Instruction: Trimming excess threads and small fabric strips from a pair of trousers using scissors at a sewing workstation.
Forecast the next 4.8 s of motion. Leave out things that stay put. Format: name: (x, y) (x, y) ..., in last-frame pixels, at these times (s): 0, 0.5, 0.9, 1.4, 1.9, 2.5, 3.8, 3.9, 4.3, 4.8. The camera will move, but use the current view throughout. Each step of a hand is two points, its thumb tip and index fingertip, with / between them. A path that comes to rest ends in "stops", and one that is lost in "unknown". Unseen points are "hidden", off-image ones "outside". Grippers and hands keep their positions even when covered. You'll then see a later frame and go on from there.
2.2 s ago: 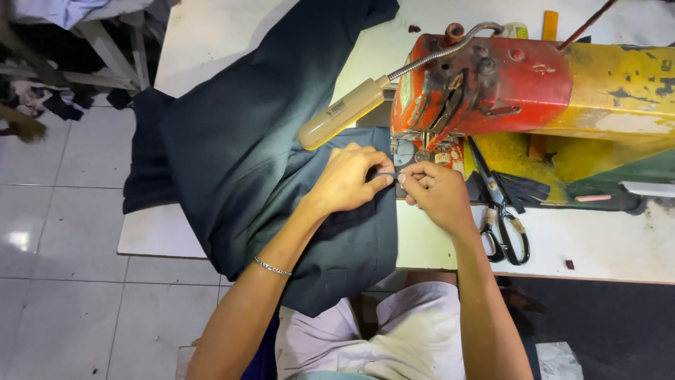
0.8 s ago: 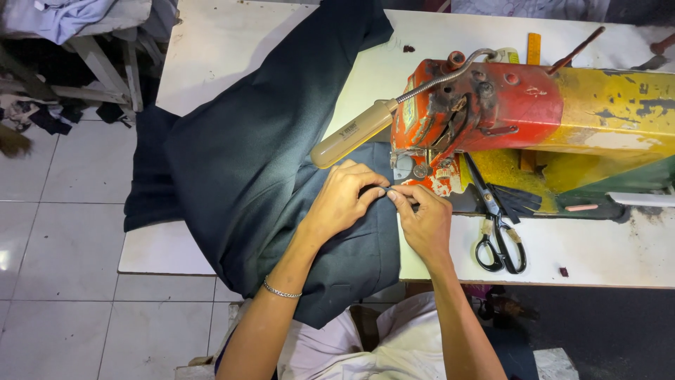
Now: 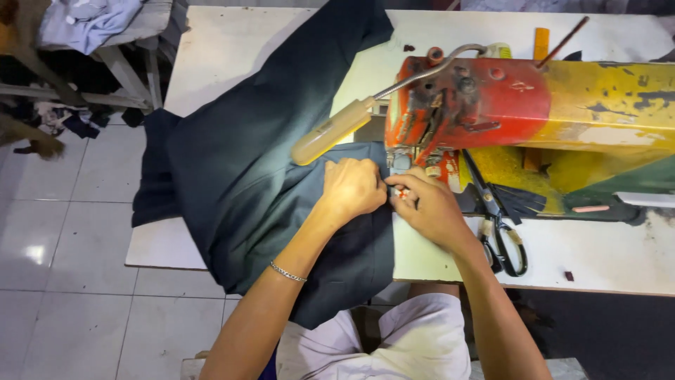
dark navy trousers: (269, 172) (263, 169) (262, 165) (264, 166) (266, 166) (259, 164) (261, 163) (261, 165) (260, 162) (262, 160)
left hand: (380, 181)/(372, 189) (364, 205)/(359, 187) (362, 212)/(362, 189) (369, 212)/(371, 186) (380, 214)/(377, 185) (391, 225)/(381, 185) (377, 234)/(353, 190) (376, 235)/(353, 189) (374, 233)/(359, 188) (389, 229)/(370, 187)
right hand: (395, 200)/(387, 182) (387, 191)/(387, 185) (389, 187)/(388, 183) (394, 185)/(390, 181) (395, 188)/(390, 184) (390, 198)/(390, 180) (378, 207)/(389, 189) stops

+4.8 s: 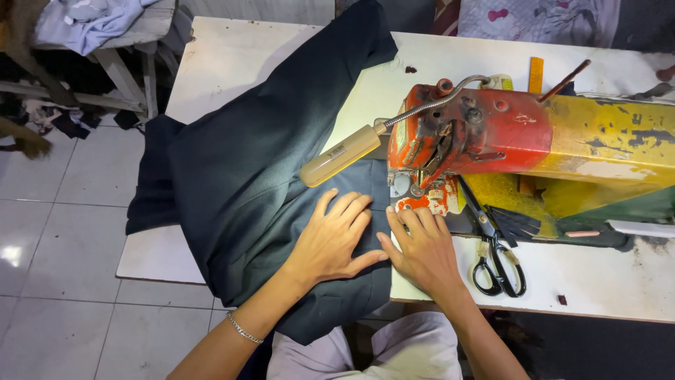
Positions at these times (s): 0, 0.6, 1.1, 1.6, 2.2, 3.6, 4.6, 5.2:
dark navy trousers: (260, 182) (265, 177) (259, 161) (266, 152) (267, 156) (273, 156) stops
left hand: (388, 257)/(369, 213) (386, 256)/(381, 208) (380, 246)/(376, 195) (383, 230)/(379, 182) (385, 226)/(383, 177) (383, 217)/(388, 180) (387, 221)/(386, 182) (390, 223)/(374, 178)
right hand: (379, 232)/(388, 212) (394, 205)/(403, 200) (400, 190)/(402, 191) (419, 161)/(424, 165) (424, 157)/(426, 154) (405, 173)/(419, 163) (594, 227)/(645, 216) (607, 230)/(643, 216)

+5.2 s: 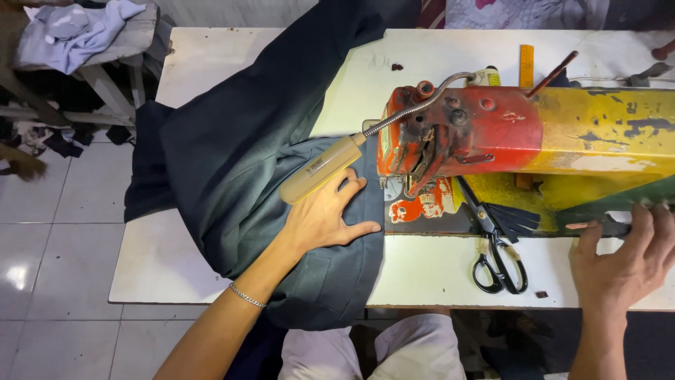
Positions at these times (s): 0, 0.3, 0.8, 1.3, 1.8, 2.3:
left hand: (381, 227)/(362, 182) (382, 230)/(367, 189) (381, 227)/(373, 189) (383, 229)/(371, 190) (387, 231)/(374, 195) (389, 232)/(374, 197)
right hand: (604, 220)/(639, 205) (604, 222)/(639, 209) (578, 218)/(614, 217) stops

